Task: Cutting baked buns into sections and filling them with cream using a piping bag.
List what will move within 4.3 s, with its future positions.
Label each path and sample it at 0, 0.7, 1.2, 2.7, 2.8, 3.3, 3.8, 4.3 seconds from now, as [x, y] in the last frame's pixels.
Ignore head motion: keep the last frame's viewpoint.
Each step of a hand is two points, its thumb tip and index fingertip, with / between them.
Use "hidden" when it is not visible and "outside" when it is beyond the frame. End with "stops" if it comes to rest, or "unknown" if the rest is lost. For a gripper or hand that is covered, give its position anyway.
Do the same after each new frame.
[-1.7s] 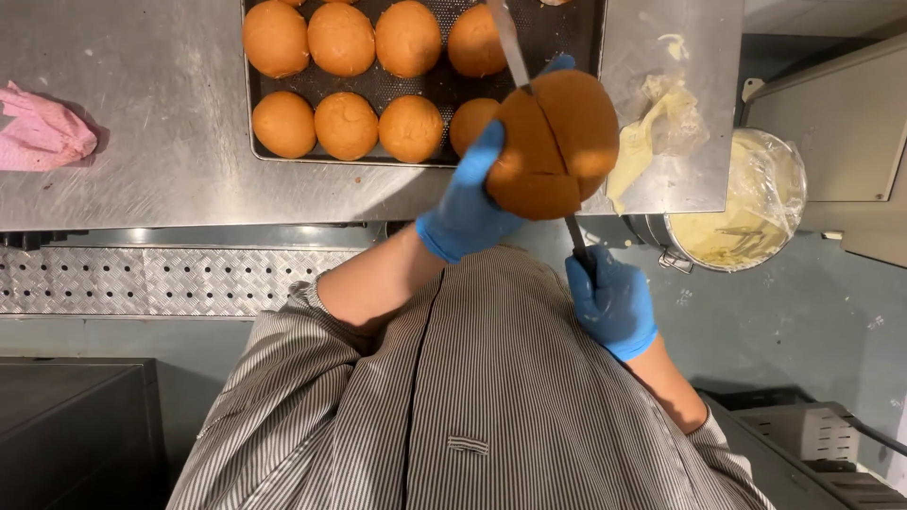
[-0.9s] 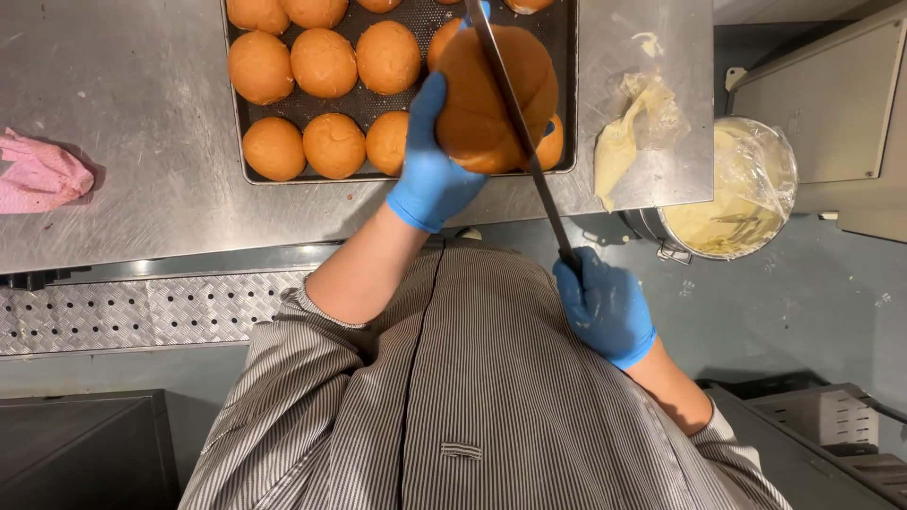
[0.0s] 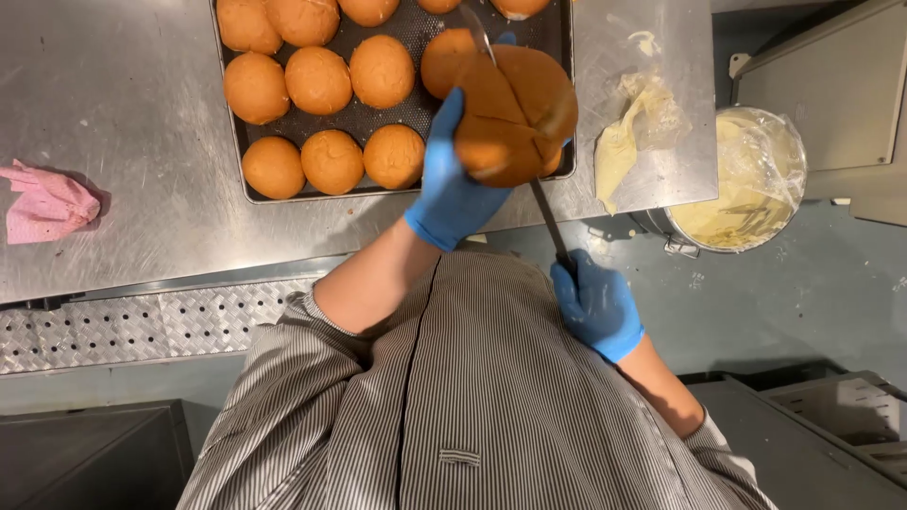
long serrated knife with black handle: [526, 146] [615, 98] [402, 35] [428, 109] [447, 113] [508, 151] [519, 182] [507, 192]
round golden bun: [513, 116] [491, 37] [510, 63] stops
round golden bun: [272, 167] [272, 167] [272, 167] [331, 181] [338, 184] [453, 191] [521, 215] [510, 187]
left hand: [453, 86]/[509, 66] [468, 22]/[457, 17] [272, 99]/[169, 39] [332, 234]/[270, 134] [314, 237]/[293, 118] [396, 172]/[455, 130] [476, 230]/[520, 192] [474, 209]/[501, 187]
right hand: [556, 273]/[562, 263] [610, 211]/[613, 221] [440, 107]/[451, 103] [378, 175]/[383, 167] [390, 185]/[397, 181] [515, 275]/[518, 272] [545, 294]/[556, 289] [545, 309]/[556, 305]

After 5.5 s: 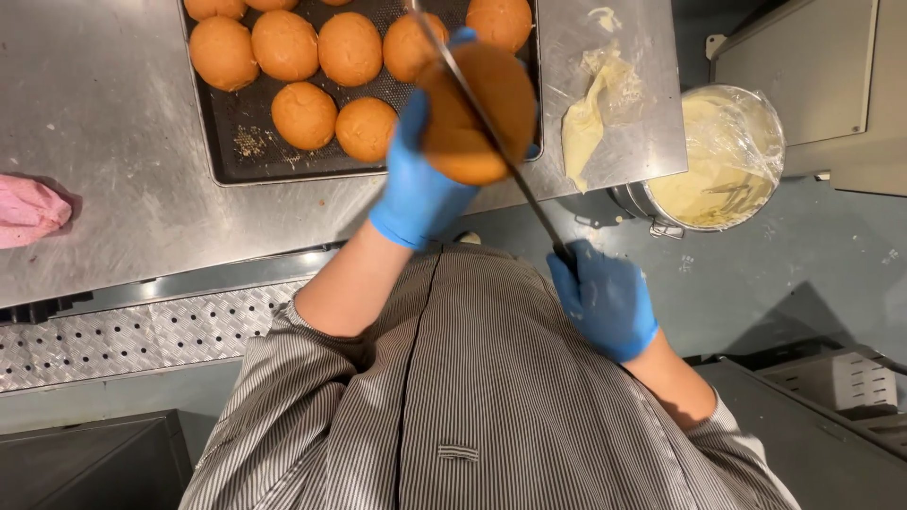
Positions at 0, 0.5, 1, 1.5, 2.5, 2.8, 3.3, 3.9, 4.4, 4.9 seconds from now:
long serrated knife with black handle: [495, 142] [489, 160] [566, 128] [529, 134] [332, 111] [309, 106] [495, 96] [557, 114] [585, 117] [533, 133]
round golden bun: [478, 113] [490, 151] [475, 136] [526, 159] [305, 92] [250, 91] [268, 136] stops
round golden bun: [303, 115] [303, 115] [303, 115] [303, 115] [303, 115] [303, 115] [339, 76] [473, 187] [463, 125] [528, 161]
left hand: [432, 102]/[483, 78] [424, 128]/[478, 101] [408, 148]/[476, 69] [457, 135]/[504, 111] [270, 95]/[263, 64] [222, 86]/[228, 74] [359, 124]/[329, 40] [450, 237]/[481, 155] [374, 124]/[441, 57] [488, 184]/[525, 152]
right hand: [553, 259]/[568, 256] [543, 269]/[552, 262] [584, 267]/[580, 258] [558, 269]/[563, 259] [410, 190]/[425, 187] [377, 180]/[384, 191] [484, 199]/[475, 212] [525, 186]/[510, 191] [570, 233]/[556, 211] [571, 241]/[576, 230]

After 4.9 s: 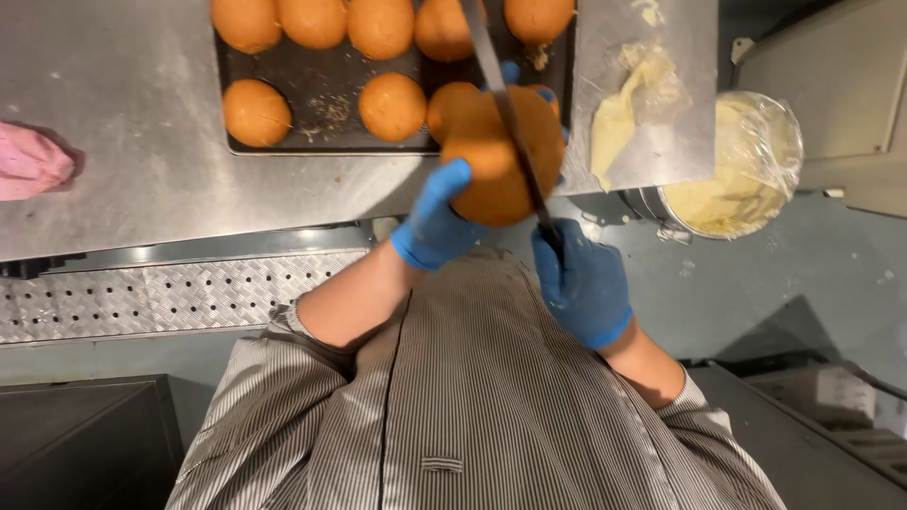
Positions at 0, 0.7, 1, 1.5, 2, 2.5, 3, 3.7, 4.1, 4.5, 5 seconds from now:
long serrated knife with black handle: [512, 127] [492, 138] [482, 143] [520, 138] [516, 138] [487, 149] [483, 139] [420, 114] [422, 107] [424, 126] [569, 155]
round golden bun: [502, 156] [488, 149] [478, 135] [496, 137] [512, 159] [482, 143] [457, 127] [414, 95] [427, 91] [403, 81] [362, 101]
round golden bun: [393, 106] [393, 106] [393, 106] [393, 106] [393, 106] [393, 106] [393, 106] [393, 106] [393, 106] [393, 106] [448, 94]
left hand: [459, 176]/[504, 147] [424, 165]/[475, 131] [399, 112]/[481, 91] [431, 123]/[489, 94] [451, 154]/[503, 128] [386, 136]/[462, 116] [375, 101]/[442, 74] [317, 83]/[377, 51] [321, 73]/[390, 54] [342, 67]/[332, 34] [449, 135]/[453, 57]
right hand: [541, 242]/[548, 231] [537, 267]/[538, 257] [570, 265]/[576, 256] [564, 265]/[567, 259] [544, 254]/[550, 245] [535, 258]/[544, 248] [532, 265]/[533, 255] [462, 236]/[476, 230] [455, 241]/[465, 236] [455, 220]/[470, 221] [526, 229]/[530, 234]

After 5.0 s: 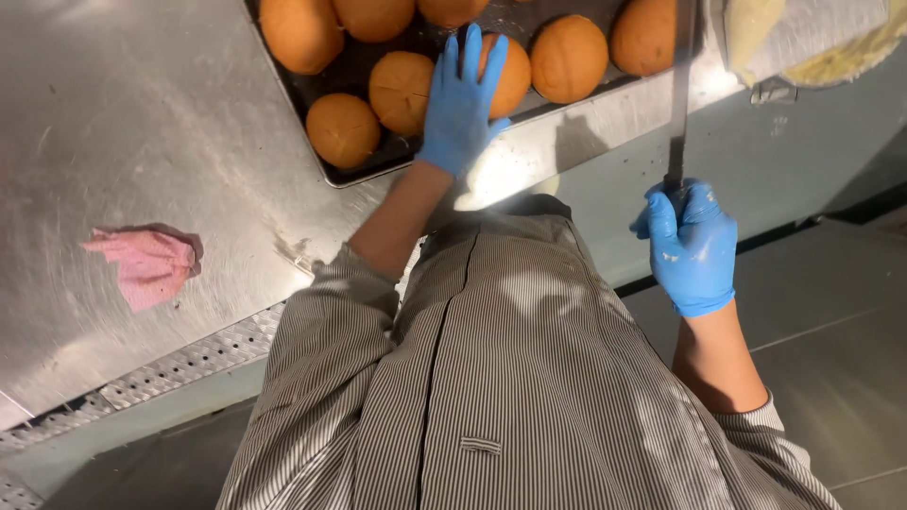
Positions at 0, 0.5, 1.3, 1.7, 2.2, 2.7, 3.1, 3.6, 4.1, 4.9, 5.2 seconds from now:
long serrated knife with black handle: [680, 99] [748, 88] [748, 116] [708, 145] [745, 133] [792, 127] [778, 122] [714, 143] [840, 113] [689, 96] [666, 89]
round golden bun: [500, 75] [666, 167] [744, 127] [762, 155] [793, 158] [754, 142] [766, 132] [742, 130] [718, 138] [656, 81] [654, 94]
left hand: [514, 117]/[499, 36] [643, 230]/[657, 107] [665, 167]/[687, 127] [687, 187]/[701, 122] [734, 201]/[747, 136] [667, 154]/[718, 94] [703, 145]/[741, 93] [694, 161]/[750, 88] [667, 168]/[733, 82] [615, 101]/[667, 45] [609, 105]/[656, 63]
right hand: [651, 197]/[654, 199] [705, 162]/[686, 152] [834, 226]/[837, 212] [809, 238]/[817, 218] [825, 232]/[827, 218] [892, 238]/[893, 224] [845, 227]/[858, 216] [825, 239]/[835, 224] outside/[906, 232] [738, 222]/[748, 214] [704, 224]/[712, 213]

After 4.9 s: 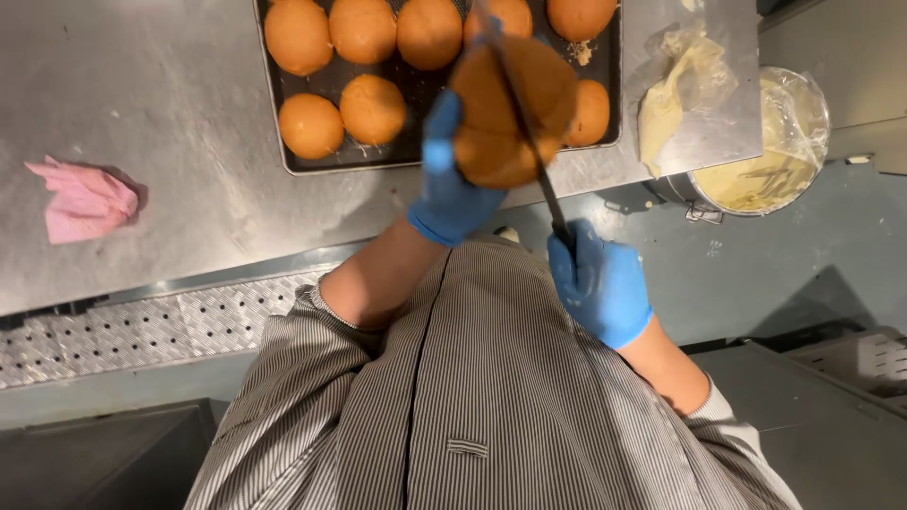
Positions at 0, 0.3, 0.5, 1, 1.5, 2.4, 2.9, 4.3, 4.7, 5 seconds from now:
long serrated knife with black handle: [524, 125] [512, 117] [496, 114] [594, 118] [738, 138] [647, 130] [634, 139] [652, 143] [633, 135] [590, 154]
round golden bun: [510, 112] [516, 128] [491, 94] [443, 93] [418, 111] stops
round golden bun: [498, 127] [498, 127] [498, 127] [498, 127] [535, 73] [639, 141] [618, 116] [652, 155] [648, 151] [612, 139]
left hand: [450, 103]/[502, 72] [450, 109]/[501, 89] [416, 65]/[475, 50] [425, 81]/[409, 36] [529, 122]/[532, 42] [551, 161]/[602, 124] [561, 125]/[598, 119] [585, 136]/[627, 113] [570, 135]/[618, 116] [530, 134]/[595, 100]
right hand: [553, 245]/[564, 242] [530, 245]/[536, 235] [514, 241]/[527, 238] [574, 215]/[581, 222] [662, 209]/[666, 207] [695, 247]/[696, 237] [675, 248]/[681, 238] [695, 259]/[704, 253] [669, 254]/[679, 244] [662, 269]/[672, 257]

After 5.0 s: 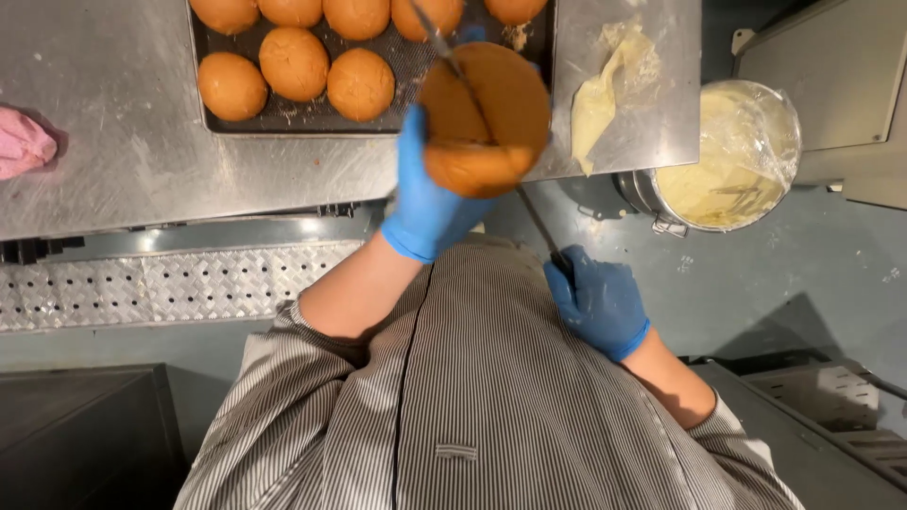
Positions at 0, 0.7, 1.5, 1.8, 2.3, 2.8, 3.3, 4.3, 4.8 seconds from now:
long serrated knife with black handle: [492, 139] [519, 123] [514, 102] [538, 91] [590, 105] [740, 111] [742, 106] [595, 125] [593, 118]
round golden bun: [483, 119] [478, 104] [504, 57] [535, 101] [510, 70] [462, 83] stops
round golden bun with a dark mark: [570, 99] [570, 99] [570, 99] [570, 99] [570, 99] [560, 80] [650, 137] [588, 109] [588, 121]
left hand: [411, 105]/[481, 79] [405, 71]/[478, 51] [438, 26]/[516, 20] [493, 106]/[521, 92] [485, 42]/[487, 22] [548, 118]/[573, 47] [642, 207]/[675, 96] [548, 111]/[589, 92] [539, 119]/[581, 103]
right hand: [550, 262]/[561, 252] [556, 246]/[556, 239] [522, 246]/[532, 243] [503, 215]/[512, 217] [556, 201]/[565, 206] [661, 205]/[660, 207] [700, 146]/[684, 141] [630, 251]/[637, 242] [626, 241]/[625, 234]

